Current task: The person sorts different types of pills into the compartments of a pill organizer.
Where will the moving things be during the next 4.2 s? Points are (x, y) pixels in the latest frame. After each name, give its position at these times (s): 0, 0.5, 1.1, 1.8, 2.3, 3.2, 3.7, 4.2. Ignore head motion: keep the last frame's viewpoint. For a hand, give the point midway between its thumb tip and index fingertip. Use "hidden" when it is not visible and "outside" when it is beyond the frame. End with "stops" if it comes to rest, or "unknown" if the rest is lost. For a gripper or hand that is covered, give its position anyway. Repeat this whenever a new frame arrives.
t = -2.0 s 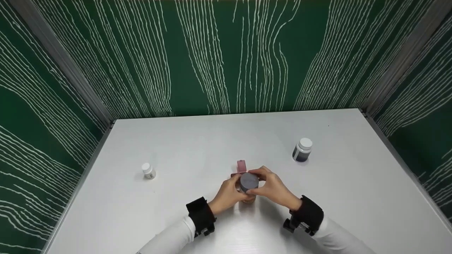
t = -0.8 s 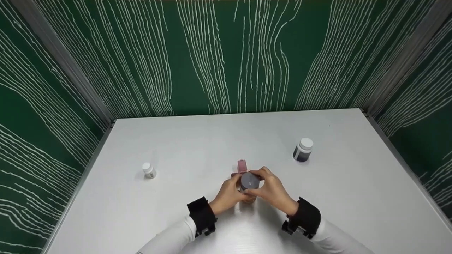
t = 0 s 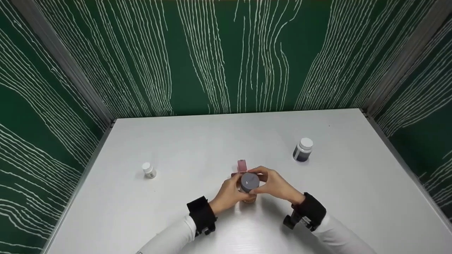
clear pill jar with orange label: (247, 193) (248, 193) (249, 194) (267, 155) (277, 148) stops
gray jar lid: (250, 181) (251, 181) (250, 182) (271, 144) (279, 137) stops
left hand: (261, 183) (261, 184) (258, 183) (245, 184) (243, 186) (243, 178) (246, 180) (246, 180)
right hand: (258, 181) (258, 182) (258, 187) (275, 150) (286, 143) (294, 150) (263, 162) (257, 170)

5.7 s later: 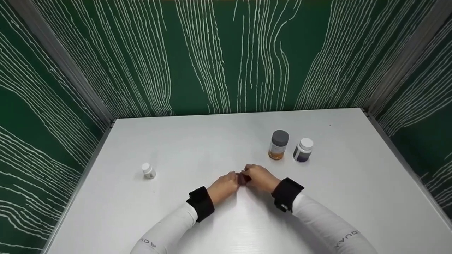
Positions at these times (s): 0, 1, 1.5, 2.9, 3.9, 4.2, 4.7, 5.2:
small white pill bottle: (149, 172) (149, 172) hidden (194, 167) (247, 191) stops
small white bottle cap: (146, 167) (146, 167) hidden (193, 161) (248, 184) stops
left hand: (243, 176) (239, 160) (172, 151) (205, 164) (260, 186) (255, 187) (256, 190) (258, 191)
right hand: (253, 180) (254, 179) (256, 173) (270, 176) (256, 186) stops

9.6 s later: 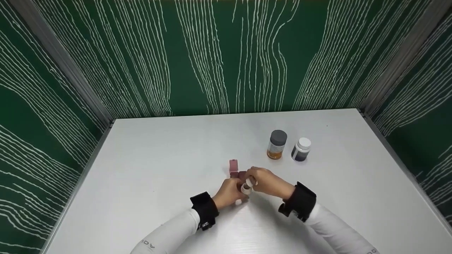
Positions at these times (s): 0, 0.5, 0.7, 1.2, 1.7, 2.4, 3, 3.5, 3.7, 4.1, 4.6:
small white pill bottle: (246, 190) (246, 189) (246, 190) (246, 190) (247, 171) (251, 168) (246, 172) (241, 172) stops
small white bottle cap: (249, 182) (273, 171) (275, 172) stops
left hand: (256, 192) (256, 192) (256, 192) (256, 191) (258, 172) (241, 170) (242, 180) stops
right hand: (259, 182) (282, 170) (284, 171) (286, 172) (255, 172) (258, 169) (257, 171) (251, 168) stops

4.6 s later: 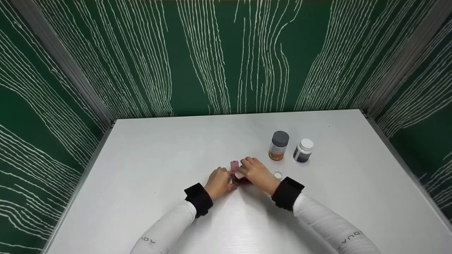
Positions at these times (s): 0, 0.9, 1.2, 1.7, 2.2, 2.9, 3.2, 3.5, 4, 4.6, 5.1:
small white pill bottle: (241, 174) (240, 174) (243, 171) (248, 182) (249, 189) stops
small white bottle cap: (278, 175) (278, 175) (278, 175) (278, 175) (278, 175) (278, 175) (278, 174) (267, 175) (252, 182) (251, 186) (250, 186)
left hand: (243, 182) (244, 182) (242, 181) (248, 180) (256, 190) (259, 191) stops
right hand: (249, 170) (249, 170) (253, 170) (256, 181) (257, 190) (282, 169) (285, 174) (274, 175) (260, 181) (259, 185) (258, 184)

